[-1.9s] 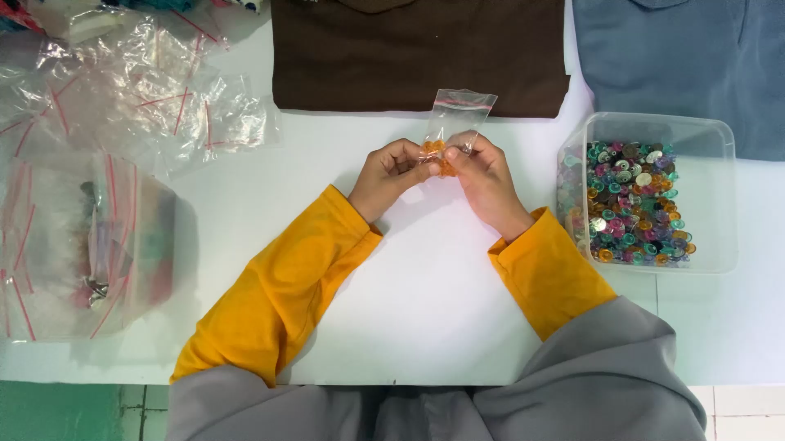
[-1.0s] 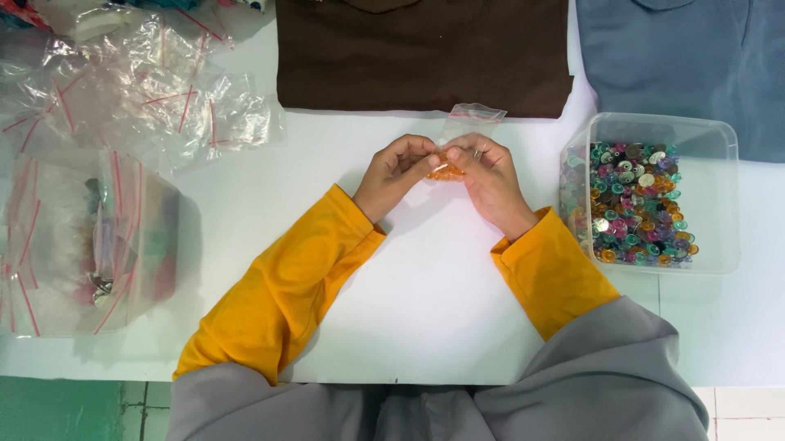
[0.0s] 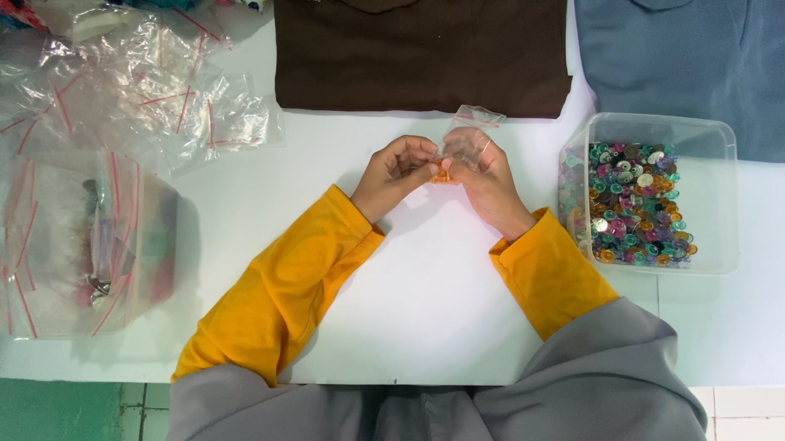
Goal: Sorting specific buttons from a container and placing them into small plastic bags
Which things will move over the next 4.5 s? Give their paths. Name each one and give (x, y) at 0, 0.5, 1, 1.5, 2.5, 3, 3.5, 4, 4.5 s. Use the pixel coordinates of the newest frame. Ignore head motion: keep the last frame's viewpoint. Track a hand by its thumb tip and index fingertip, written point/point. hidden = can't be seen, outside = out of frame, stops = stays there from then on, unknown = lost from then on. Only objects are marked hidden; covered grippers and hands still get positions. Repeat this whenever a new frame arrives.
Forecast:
small zip bag of orange buttons: (461, 146) (469, 144) (462, 143) (466, 138) (450, 134) (440, 145) (435, 167) (434, 171) (434, 177)
left hand: (437, 170)/(435, 149) (445, 172)/(441, 155) (440, 169)/(442, 159) (439, 167)/(439, 155) (433, 158)/(436, 145) (427, 148)/(433, 140) (425, 161)/(426, 150) (417, 144)/(417, 151) (434, 156)/(431, 153)
right hand: (440, 164)/(447, 140) (448, 156)/(457, 137) (444, 157)/(453, 138) (449, 151)/(459, 132) (455, 147)/(455, 141) (440, 167)/(442, 146) (457, 146)/(455, 144) (452, 148)/(460, 153) (442, 157)/(449, 158)

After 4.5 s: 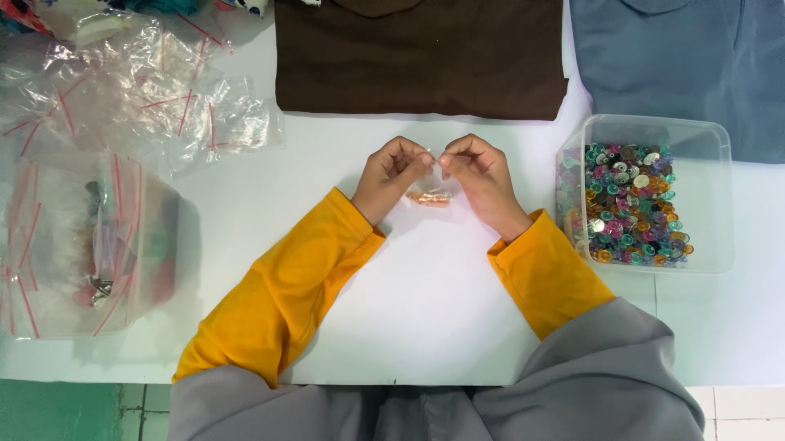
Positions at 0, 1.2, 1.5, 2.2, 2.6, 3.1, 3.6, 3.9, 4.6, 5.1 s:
left hand: (432, 157)/(429, 155) (431, 161)/(431, 156) (426, 157)/(429, 153) (412, 143)/(412, 152) (416, 147)/(415, 155) (411, 145)/(411, 157) (427, 158)/(422, 160) (434, 166)/(428, 160) (420, 151)/(417, 160) (433, 174)/(433, 170)
right hand: (440, 158)/(447, 160) (435, 163)/(436, 158) (438, 160)/(441, 162) (450, 154)/(452, 153) (455, 152)/(459, 154) (455, 147)/(456, 156) (436, 161)/(441, 167) (431, 167)/(435, 162) (439, 164)/(438, 162) (430, 184)/(432, 171)

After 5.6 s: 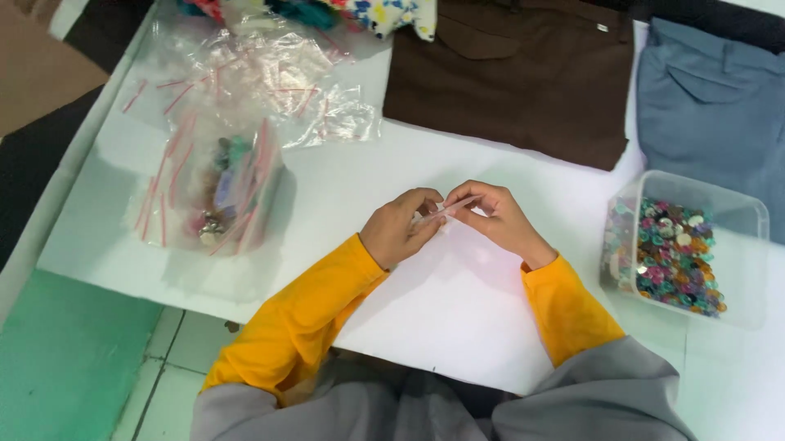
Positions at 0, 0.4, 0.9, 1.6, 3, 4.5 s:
small zip bag of orange buttons: (444, 213) (285, 180) (198, 209) (219, 225) (224, 207) hidden
left hand: (438, 221)/(440, 201) (254, 199)/(245, 196) (180, 232)/(173, 223) (212, 245)/(211, 250) (340, 227)/(332, 207) (642, 268)/(685, 219)
right hand: (449, 213)/(446, 205) (281, 165)/(263, 159) (194, 197)/(175, 194) (245, 218)/(232, 215) (336, 191)/(330, 181) (672, 282)/(701, 217)

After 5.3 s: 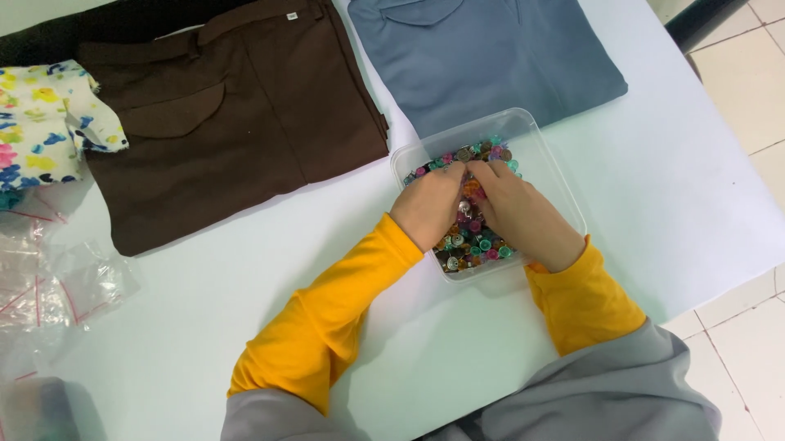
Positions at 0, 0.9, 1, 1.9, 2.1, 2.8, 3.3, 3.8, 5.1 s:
left hand: (451, 189)/(454, 184) (445, 167)/(476, 156) (444, 164)/(474, 150) (449, 200)/(458, 198) (444, 192)/(461, 160) (452, 199)/(454, 192) (455, 194)/(462, 144) (472, 172)/(478, 147) (472, 185)/(476, 169)
right hand: (483, 201)/(472, 173) (500, 166)/(482, 145) (504, 160)/(487, 141) (482, 194)/(470, 175) (497, 168)/(487, 142) (486, 203)/(478, 169) (476, 188)/(469, 168) (477, 179)/(472, 163) (486, 171)/(485, 151)

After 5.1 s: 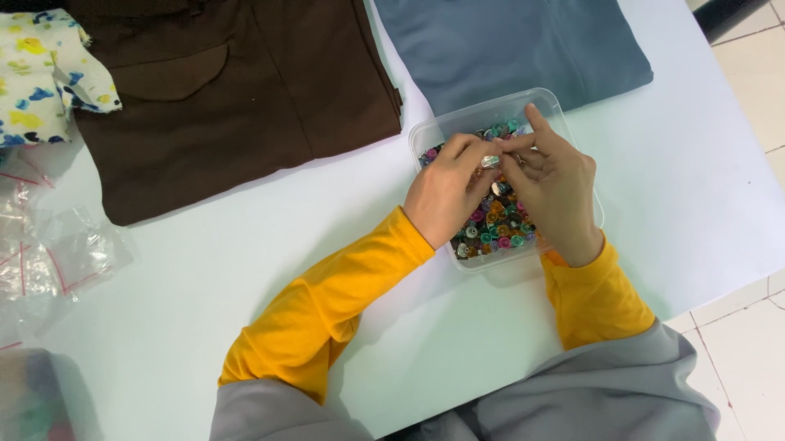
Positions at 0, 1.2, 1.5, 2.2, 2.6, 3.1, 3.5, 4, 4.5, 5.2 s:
shiny silver button: (491, 160) (348, 222) (318, 235) (320, 230) (319, 231) (318, 233) (322, 229) (326, 222) stops
shiny silver button: hidden hidden hidden (345, 224) (348, 218) (352, 212) (356, 207) stops
left hand: (490, 169)/(498, 153) (342, 235)/(341, 228) (323, 240)/(318, 231) (320, 238)/(317, 230) (323, 239)/(320, 230) (323, 242)/(319, 230) (342, 258)/(339, 244) (491, 197)/(491, 148) (475, 186)/(478, 170) (498, 150)/(511, 141)
right hand: (507, 155)/(508, 133) (435, 290)/(419, 299) (344, 281)/(331, 275) (334, 235)/(334, 228) (338, 229)/(332, 225) (338, 232)/(333, 227) (355, 303)/(347, 298) (518, 188)/(510, 155) (517, 185)/(505, 161) (536, 154)/(520, 136)

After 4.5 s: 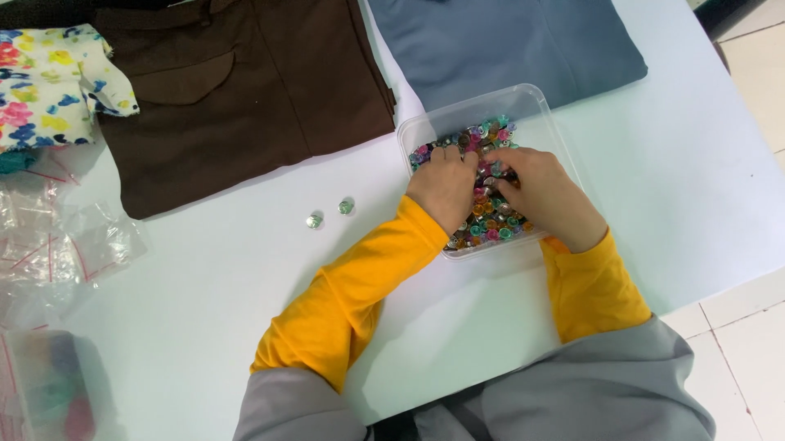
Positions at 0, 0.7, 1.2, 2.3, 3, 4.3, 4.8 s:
shiny silver button: hidden hidden hidden (492, 148) hidden (280, 226) (257, 238)
dark metal-rimmed button: hidden (473, 142) (470, 143) hidden (436, 156) hidden hidden
left hand: (461, 184)/(464, 168) (474, 147)/(490, 139) (472, 140)/(492, 134) (487, 147)/(482, 152) (442, 162)/(430, 152) (253, 246)/(248, 243) (253, 247)/(250, 244)
right hand: (499, 182)/(487, 158) (508, 150)/(494, 133) (519, 138)/(506, 112) (489, 160)/(492, 156) (483, 180)/(499, 165) (261, 235)/(266, 237) (266, 232)/(263, 240)

